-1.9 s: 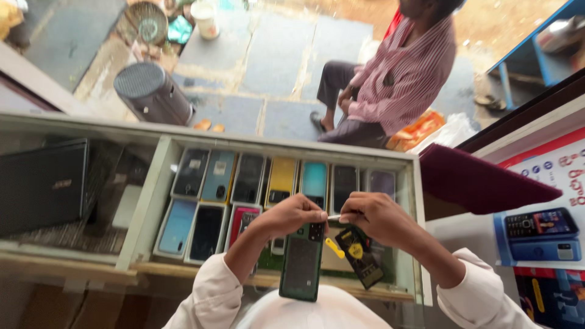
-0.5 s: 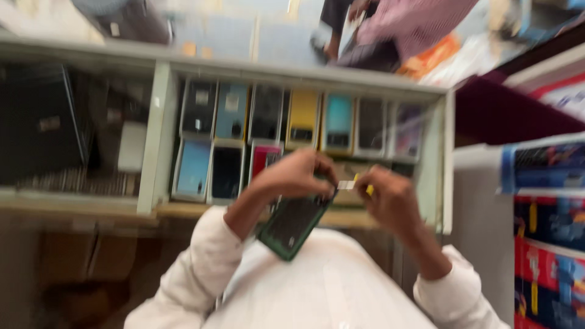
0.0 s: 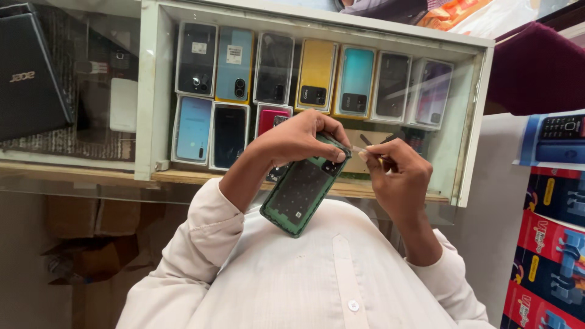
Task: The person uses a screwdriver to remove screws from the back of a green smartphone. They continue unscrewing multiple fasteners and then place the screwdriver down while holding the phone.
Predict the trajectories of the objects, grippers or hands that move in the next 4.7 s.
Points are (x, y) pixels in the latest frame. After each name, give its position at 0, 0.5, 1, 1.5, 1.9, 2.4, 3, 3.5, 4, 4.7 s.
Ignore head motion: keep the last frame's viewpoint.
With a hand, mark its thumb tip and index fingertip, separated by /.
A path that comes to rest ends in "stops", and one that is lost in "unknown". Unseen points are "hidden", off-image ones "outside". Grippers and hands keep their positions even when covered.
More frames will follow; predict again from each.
green phone back cover: (304, 187) (309, 185) (310, 185) (309, 188) (306, 185) (302, 191) (299, 197) (295, 194) (294, 196) (289, 206)
silver metal tweezers: (370, 154) (374, 159) (371, 159) (377, 161) (376, 160) (374, 166) (371, 175) (381, 170) (369, 171) (368, 181)
left hand: (341, 160)/(345, 154) (343, 158)/(345, 150) (343, 156)/(347, 146) (345, 176)/(357, 122) (338, 172)/(359, 129) (340, 180)/(366, 145) (334, 191)/(343, 181) (331, 189)/(340, 180) (338, 180)/(336, 180) (334, 196)/(333, 191)
right hand: (363, 151)/(372, 150) (368, 161)/(369, 156) (369, 158)/(369, 157) (372, 164)/(374, 157) (369, 162)/(369, 157) (371, 168)/(364, 161) (360, 179)/(364, 173) (358, 175)/(360, 172) (352, 181)/(354, 176) (358, 185)/(368, 179)

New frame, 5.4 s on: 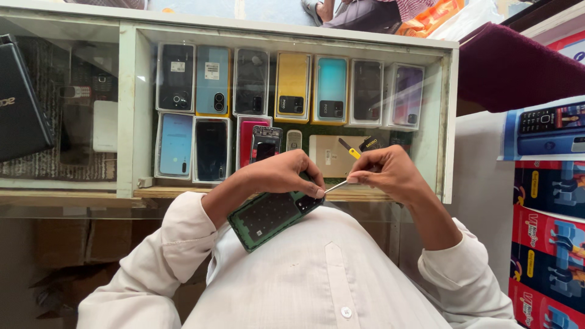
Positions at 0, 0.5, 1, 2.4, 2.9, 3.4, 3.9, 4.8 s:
green phone back cover: (276, 211) (276, 208) (276, 206) (282, 209) (280, 211) (277, 210) (287, 215) (333, 136)
silver metal tweezers: (352, 180) (354, 163) (350, 156) (349, 151) (351, 155) (351, 176) (352, 195) (351, 178)
left hand: (322, 196)/(322, 194) (319, 190)/(317, 186) (319, 187)/(317, 182) (324, 181)/(327, 182) (326, 190)/(320, 187) (325, 206)/(328, 190) (328, 209)/(342, 157) (348, 183)/(340, 135)
right hand: (350, 178)/(354, 178) (366, 157)/(361, 157) (355, 152)/(350, 148) (349, 150)/(341, 135) (355, 147)/(346, 148) (344, 202)/(343, 184) (335, 208)/(336, 202) (366, 161)/(363, 169)

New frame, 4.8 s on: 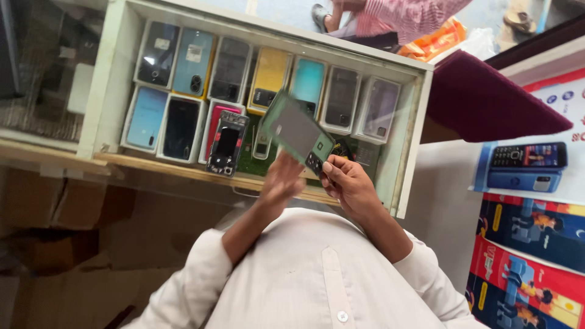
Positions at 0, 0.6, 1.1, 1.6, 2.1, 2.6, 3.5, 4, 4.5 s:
green phone back cover: (300, 133) (268, 117) (263, 100) (272, 96) (267, 100) (267, 103) (269, 103) stops
silver metal tweezers: (310, 177) (312, 167) (315, 163) (324, 161) (323, 158) (322, 159) (323, 160) stops
left hand: (298, 178)/(302, 131) (302, 145)/(291, 102) (299, 140)/(289, 89) (308, 139)/(296, 87) (299, 128)/(291, 87) (302, 131)/(290, 91) (304, 136)/(293, 92) (303, 136)/(294, 93) (308, 141)/(299, 92)
right hand: (328, 163)/(325, 171) (306, 159)/(305, 156) (314, 162)/(305, 173) (323, 159)/(315, 163) (327, 155)/(318, 157) (319, 159)/(314, 149) (320, 159)/(322, 162) stops

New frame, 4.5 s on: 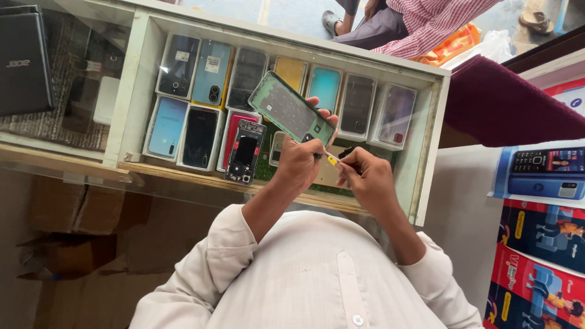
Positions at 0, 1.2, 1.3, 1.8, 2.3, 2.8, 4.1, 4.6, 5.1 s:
green phone back cover: (291, 111) (278, 125) (281, 131) (267, 127) (292, 131) (290, 146) (297, 166) stops
silver metal tweezers: (343, 164) (334, 173) (331, 182) (353, 196) (374, 185) (395, 185) (335, 176) (317, 180) (286, 146)
left hand: (325, 149)/(315, 101) (296, 126)/(305, 104) (302, 134)/(308, 107) (272, 123)/(293, 102) (314, 143)/(313, 114) (297, 158)/(304, 157) (285, 171)/(276, 177) (312, 173)/(311, 184) (282, 150)/(291, 158)
right hand: (340, 166)/(342, 168) (321, 164)/(322, 159) (321, 170)/(323, 164) (336, 190)/(341, 188) (362, 179)/(368, 159) (375, 177)/(365, 172) (334, 189)/(344, 195) (316, 189)/(317, 182) (324, 158)/(333, 153)

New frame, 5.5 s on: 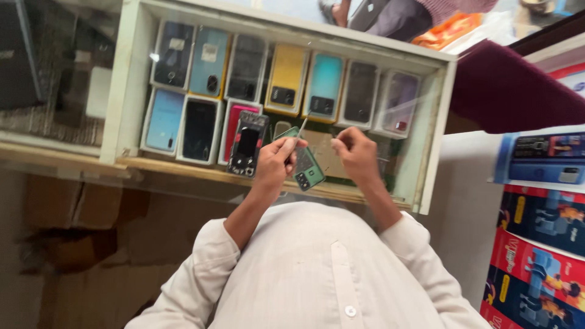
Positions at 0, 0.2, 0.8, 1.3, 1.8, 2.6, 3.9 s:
silver metal tweezers: (298, 137) (303, 141) (317, 143) (318, 142) (326, 144) (331, 158) (338, 162)
yellow-handled blade tool: (336, 149) (338, 150) (334, 155) (337, 154) (342, 152) (344, 160) hidden
left hand: (292, 140)/(304, 145) (297, 143)/(309, 146) (311, 147)/(323, 147) (315, 148)/(325, 146) (327, 153)/(333, 147) (330, 164)/(318, 170) (337, 166)/(323, 174)
right hand: (333, 139)/(337, 139) (339, 151)/(340, 150) (333, 154)/(334, 154) (333, 154)/(335, 154) (336, 151)/(337, 147) (342, 156)/(337, 162) (350, 160)/(345, 165)

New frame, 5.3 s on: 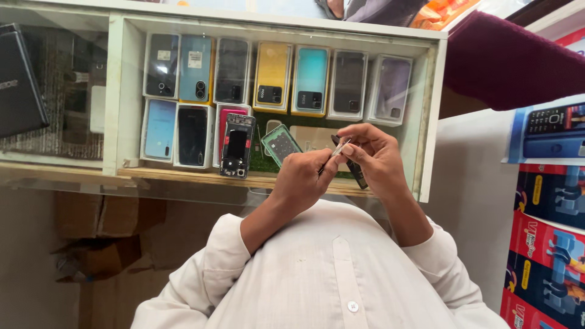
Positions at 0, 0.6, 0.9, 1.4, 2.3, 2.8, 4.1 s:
silver metal tweezers: (335, 154) (333, 155) (319, 156) (332, 150) (334, 153) (325, 149) (321, 152)
left hand: (340, 159)/(327, 167) (338, 159)/(335, 170) (323, 142)/(330, 161) (335, 154)/(336, 135) (340, 152)/(345, 160) (326, 144)/(337, 157) (321, 141)/(309, 130)
right hand: (349, 146)/(344, 133) (348, 142)/(350, 147) (339, 150)/(344, 152) (353, 142)/(351, 139) (353, 138)/(355, 148) (378, 124)/(381, 146) (347, 139)/(351, 139)

